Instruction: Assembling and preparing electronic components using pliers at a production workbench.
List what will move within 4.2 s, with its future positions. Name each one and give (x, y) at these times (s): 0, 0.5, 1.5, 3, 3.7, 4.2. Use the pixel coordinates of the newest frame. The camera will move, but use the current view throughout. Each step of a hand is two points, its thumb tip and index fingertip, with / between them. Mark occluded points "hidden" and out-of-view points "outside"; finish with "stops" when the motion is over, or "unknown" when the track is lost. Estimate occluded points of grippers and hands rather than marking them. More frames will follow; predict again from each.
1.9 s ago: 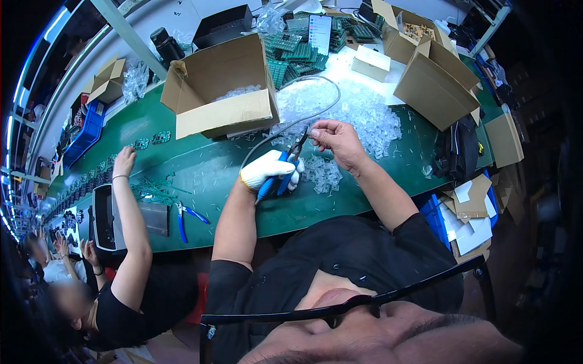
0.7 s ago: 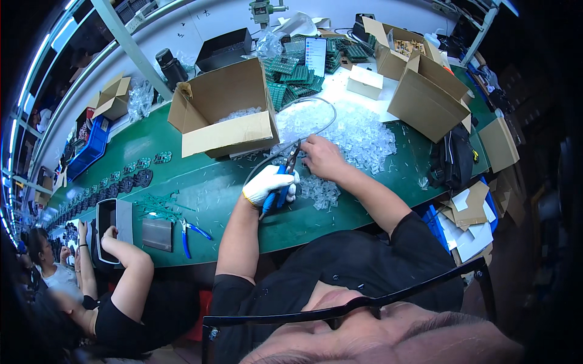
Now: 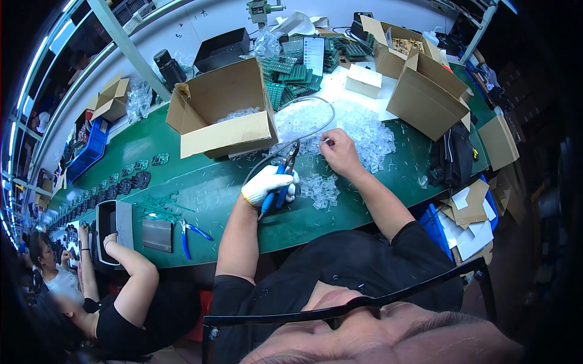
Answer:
blue-handled cutting pliers with grey cable: (285, 170) (286, 172) (288, 176) (286, 172) (278, 184) (255, 188)
small clear plastic part: (328, 142) (313, 145) (313, 145) hidden hidden hidden
left hand: (292, 178)/(296, 180) (292, 179)/(298, 181) (293, 184)/(300, 184) (295, 174)/(300, 177) (284, 193)/(265, 177) (269, 189)/(243, 175)
right hand: (323, 143)/(323, 139) (314, 141)/(310, 139) (312, 141)/(309, 137) (320, 172)/(319, 160) stops

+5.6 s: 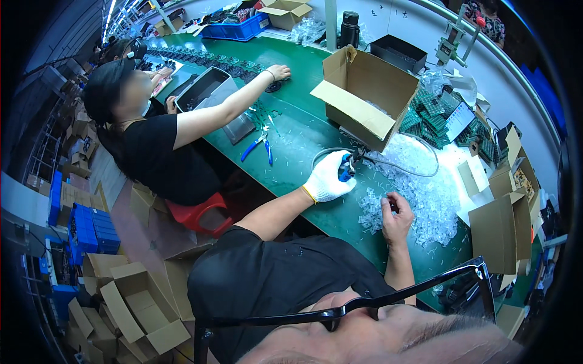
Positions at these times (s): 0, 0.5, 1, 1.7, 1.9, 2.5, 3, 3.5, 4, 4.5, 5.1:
blue-handled cutting pliers with grey cable: (347, 167) (363, 192) (363, 193) (366, 196) (366, 194) (364, 196) stops
left hand: (354, 181)/(352, 157) (359, 203)/(367, 173) (244, 24)/(240, 27) (362, 126)/(361, 124) (325, 14)/(316, 12) (381, 211)/(392, 206) (325, 18)/(317, 17) (433, 190)/(440, 187) (359, 18)/(356, 23) (400, 225)/(403, 218) (331, 25)/(322, 24)
right hand: (385, 199)/(390, 195) (363, 189)/(365, 178) (367, 191)/(369, 181) (369, 193)/(371, 183) (368, 194)/(370, 184) (364, 199)/(368, 187) stops

